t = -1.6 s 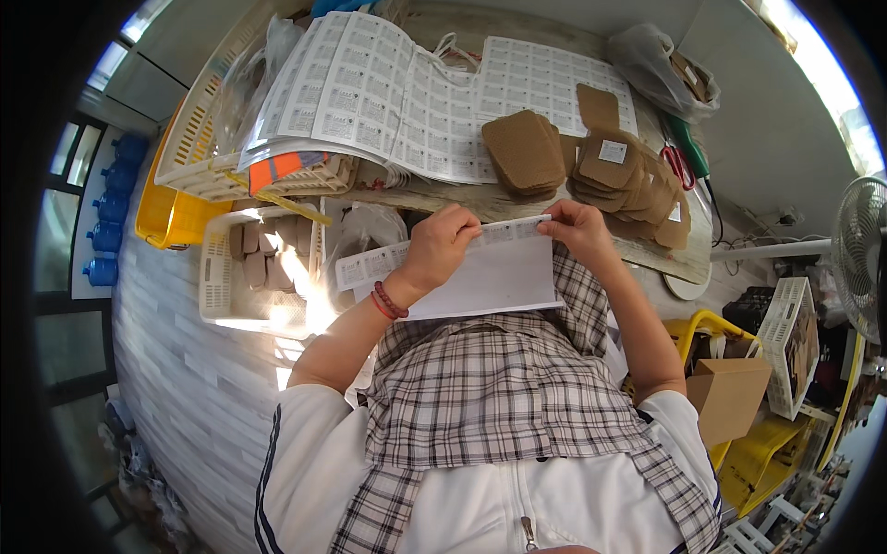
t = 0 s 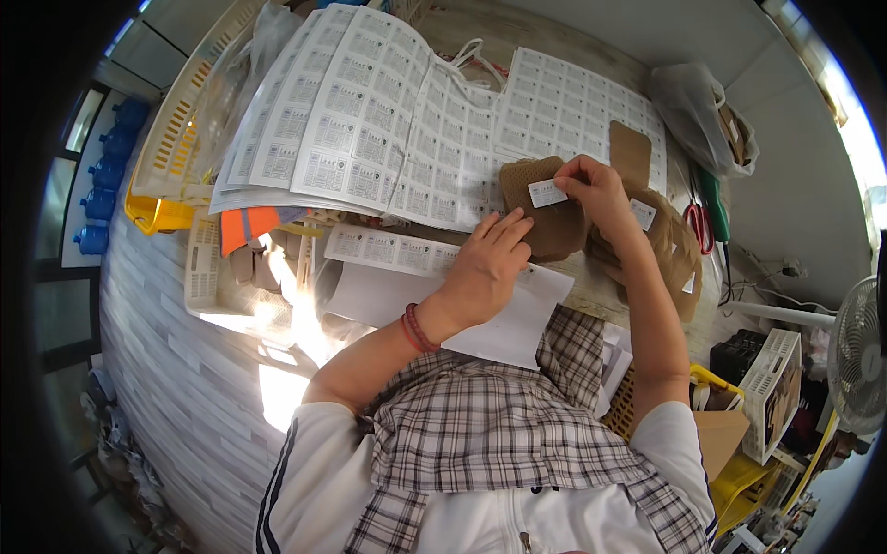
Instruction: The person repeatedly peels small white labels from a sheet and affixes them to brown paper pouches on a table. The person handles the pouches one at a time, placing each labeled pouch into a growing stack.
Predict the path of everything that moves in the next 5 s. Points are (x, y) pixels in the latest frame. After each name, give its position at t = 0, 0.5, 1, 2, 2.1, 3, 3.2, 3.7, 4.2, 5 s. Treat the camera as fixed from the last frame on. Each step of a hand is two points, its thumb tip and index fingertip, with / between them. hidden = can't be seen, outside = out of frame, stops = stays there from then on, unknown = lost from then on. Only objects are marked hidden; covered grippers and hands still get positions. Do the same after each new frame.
white label backing sheet: (446, 298) (448, 293) (448, 290) (448, 294) (448, 295) (469, 322) (472, 316) (471, 304) (472, 296) (470, 294)
brown paper pouch: (542, 208) (542, 208) (542, 208) (557, 200) (595, 195) (656, 230) stops
small white label: (546, 193) (542, 194) (540, 196) (564, 188) (599, 187) (659, 221) stops
small white label: hidden hidden hidden hidden hidden (524, 285) (532, 286) (570, 198) (544, 190) (541, 194)
left hand: (518, 261)/(515, 262) (519, 259)/(517, 261) (521, 260)/(519, 256) (519, 260)/(514, 262) (520, 259)/(515, 261) (515, 272)/(522, 266) (501, 273)/(498, 267) (517, 258)/(511, 260) (519, 256)/(514, 259) (519, 254)/(516, 253)
right hand: (559, 182)/(559, 181) (553, 182)/(556, 180) (550, 184)/(555, 180) (589, 181)/(596, 177) (627, 183)/(632, 181) (545, 282)/(548, 281) (544, 288)/(554, 285) (586, 191)/(588, 192) (555, 178)/(558, 179) (553, 184)/(557, 175)

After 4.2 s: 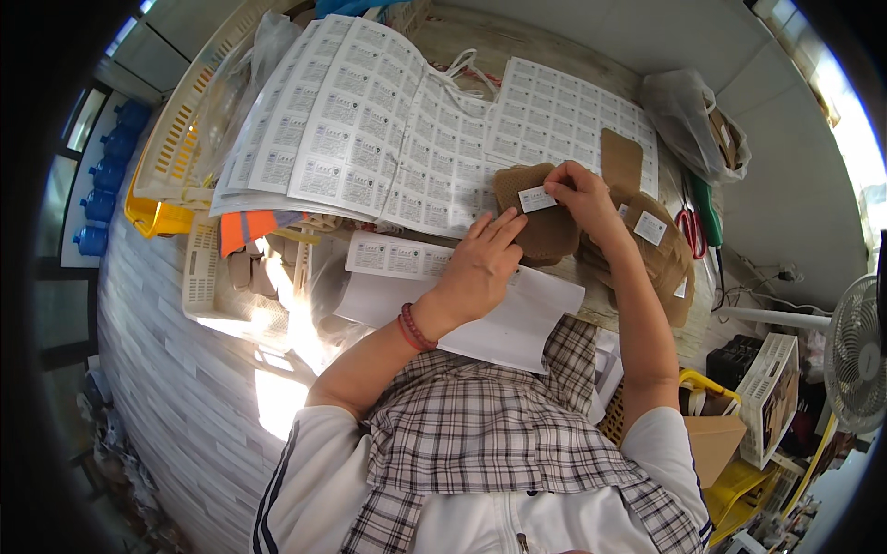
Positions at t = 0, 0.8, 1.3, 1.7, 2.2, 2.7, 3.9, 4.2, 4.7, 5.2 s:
white label backing sheet: (464, 302) (462, 300) (463, 301) (465, 302) (472, 314) (479, 320) (490, 306) stops
brown paper pouch: (535, 211) (535, 211) (535, 211) (568, 207) (614, 225) stops
small white label: (536, 198) (533, 202) (536, 201) (574, 192) (611, 219) stops
small white label: hidden hidden hidden hidden hidden (515, 285) (547, 200) stops
left hand: (511, 262)/(506, 266) (511, 260)/(508, 260) (510, 260)/(504, 264) (512, 259)/(504, 262) (515, 267)/(508, 267) (494, 272)/(492, 266) (516, 256)/(510, 257) stops
right hand: (547, 186)/(550, 187) (546, 192)/(549, 183) (558, 188)/(561, 187) (603, 186)/(610, 185) (535, 279)/(544, 268) (540, 282)/(537, 281) (560, 189)/(562, 190) (560, 190)/(563, 190) (554, 196)/(562, 183) (568, 188)/(577, 183)

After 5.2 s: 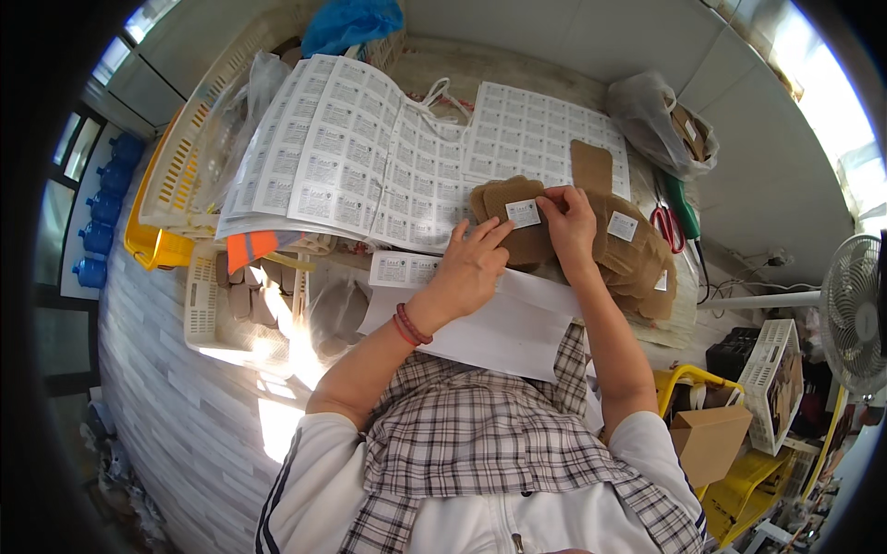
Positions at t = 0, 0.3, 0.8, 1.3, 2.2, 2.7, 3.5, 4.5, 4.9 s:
white label backing sheet: (474, 314) (482, 314) (491, 327) (488, 329) (495, 318) (496, 317) (493, 320) (499, 322) (496, 331)
brown paper pouch: (523, 222) (590, 232) (636, 239) stops
brown paper pouch: hidden (511, 221) (511, 221) (511, 221) (511, 221) (511, 221) (511, 221) (607, 233) (612, 231)
small white label: (523, 213) (598, 212) (636, 232) stops
small white label: hidden hidden (511, 287) (506, 291) (517, 210) (514, 210) (513, 215) (609, 222) (612, 222)
left hand: (497, 268)/(493, 269) (495, 265)/(493, 267) (487, 285)/(490, 274) (477, 277)/(477, 271) (492, 265)/(489, 267) (492, 265)/(489, 269) (491, 266)/(490, 267) (491, 273)/(490, 269) (473, 286)/(475, 274)
right hand: (542, 199)/(550, 193) (624, 201)/(628, 200) (529, 287)/(532, 279) (517, 303)/(521, 302) (526, 197)/(526, 198) (523, 198)/(526, 196) (532, 204)/(531, 191) (608, 234)/(617, 216) (514, 289)/(515, 288)

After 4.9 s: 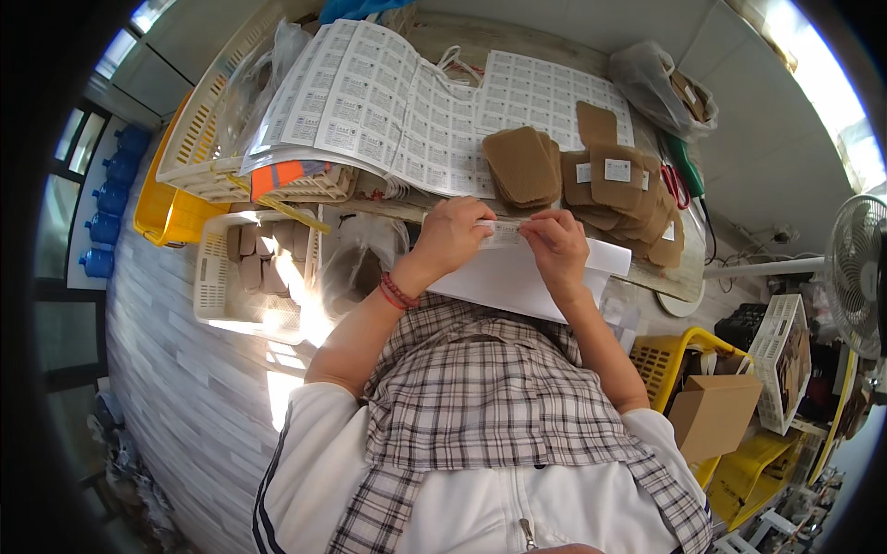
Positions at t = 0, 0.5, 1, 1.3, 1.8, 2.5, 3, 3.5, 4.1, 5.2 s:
white label backing sheet: (510, 271) (513, 266) (515, 257) (516, 258) (516, 258) (512, 258) (513, 261) (528, 274) (527, 279) (534, 268)
brown paper pouch: (520, 165) (520, 165) (520, 165) (520, 165) (520, 165) (520, 165) (528, 163) (594, 169) stops
small white label: (507, 233) (547, 195) (523, 160) (523, 160) (521, 161) (521, 163) (534, 154) (594, 162) stops
small white label: hidden hidden hidden hidden hidden hidden hidden hidden (497, 238) (523, 154)
left hand: (487, 228)/(488, 217) (489, 221)/(487, 218) (507, 208)/(505, 207) unknown
right hand: (527, 230)/(528, 227) (563, 192)/(566, 193) (532, 148)/(535, 149) (532, 148)/(534, 150) (529, 151)/(533, 149) (539, 154)/(538, 139) (556, 146)/(561, 143) (544, 221)/(554, 195) (517, 234)/(520, 232) (534, 147)/(536, 149)

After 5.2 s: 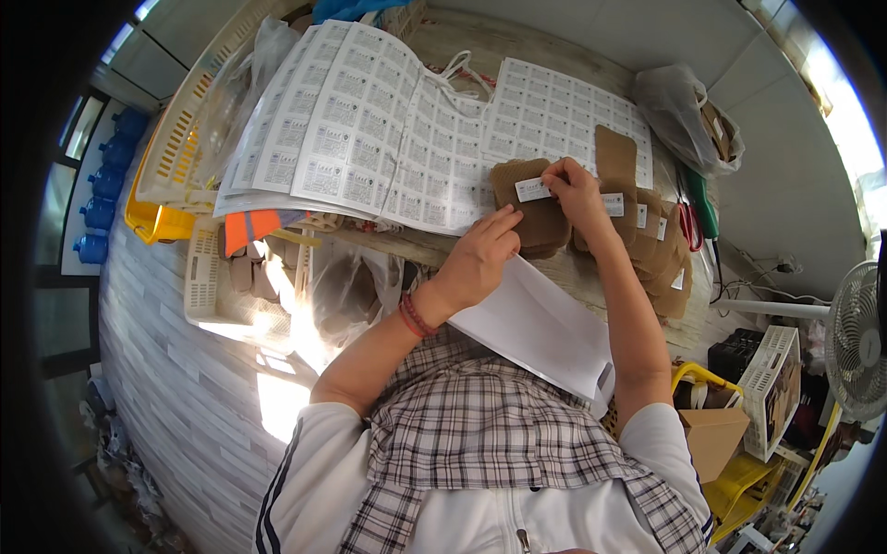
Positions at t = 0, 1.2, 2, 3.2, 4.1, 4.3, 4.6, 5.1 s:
brown paper pouch: (531, 204) (531, 204) (536, 199) (640, 225) stops
small white label: (532, 188) (528, 193) (542, 186) (641, 217) stops
small white label: hidden hidden hidden (476, 279) (544, 193) (533, 192) stops
left hand: (509, 251)/(508, 250) (510, 248)/(510, 245) (511, 245)/(508, 244) (481, 262)/(490, 252) (486, 250)/(507, 234) (510, 251)/(525, 228) stops
right hand: (545, 178)/(547, 179) (539, 185)/(547, 178) (564, 174)/(567, 173) (501, 276)/(505, 278) (558, 185)/(560, 185) (543, 182)/(544, 180) stops

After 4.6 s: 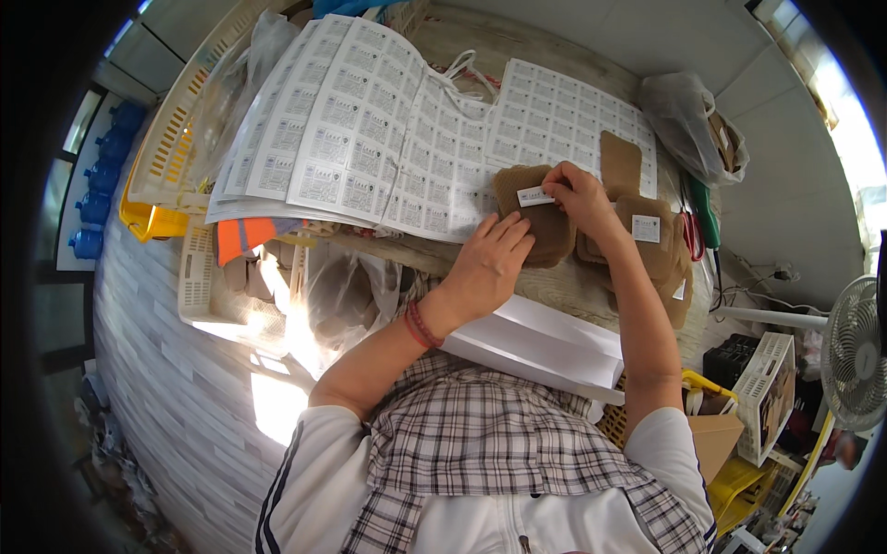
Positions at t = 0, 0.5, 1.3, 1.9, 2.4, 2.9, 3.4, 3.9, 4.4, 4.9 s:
brown paper pouch: (534, 213) (534, 213) (534, 213) (534, 213) (540, 209) (639, 241) (657, 245) (657, 245) (657, 245) hidden
stained brown paper pouch: (621, 162) (621, 162) (621, 162) (621, 162) (621, 162) (621, 162) (621, 162) (618, 154) (648, 157) (627, 156)
small white label: (535, 197) (533, 196) (531, 201) (534, 199) (540, 192) (645, 233) (652, 235) (659, 238) (659, 238) hidden
left hand: (514, 260)/(528, 236) (513, 255)/(527, 236) (522, 254)/(531, 241) (519, 253)/(531, 239) (512, 249)/(530, 220) (511, 245)/(529, 224) (521, 257)/(537, 225) (522, 263)/(536, 234) (504, 328)/(512, 308) (487, 373)/(488, 351)
right hand: (546, 188)/(548, 187) (545, 188)/(548, 185) (540, 192)/(547, 184) (562, 185)/(568, 172) (560, 189)/(564, 189) (660, 234)/(665, 218) (626, 241)/(650, 220) (608, 162)/(621, 158) (660, 163)/(659, 156) (643, 166)/(638, 153)

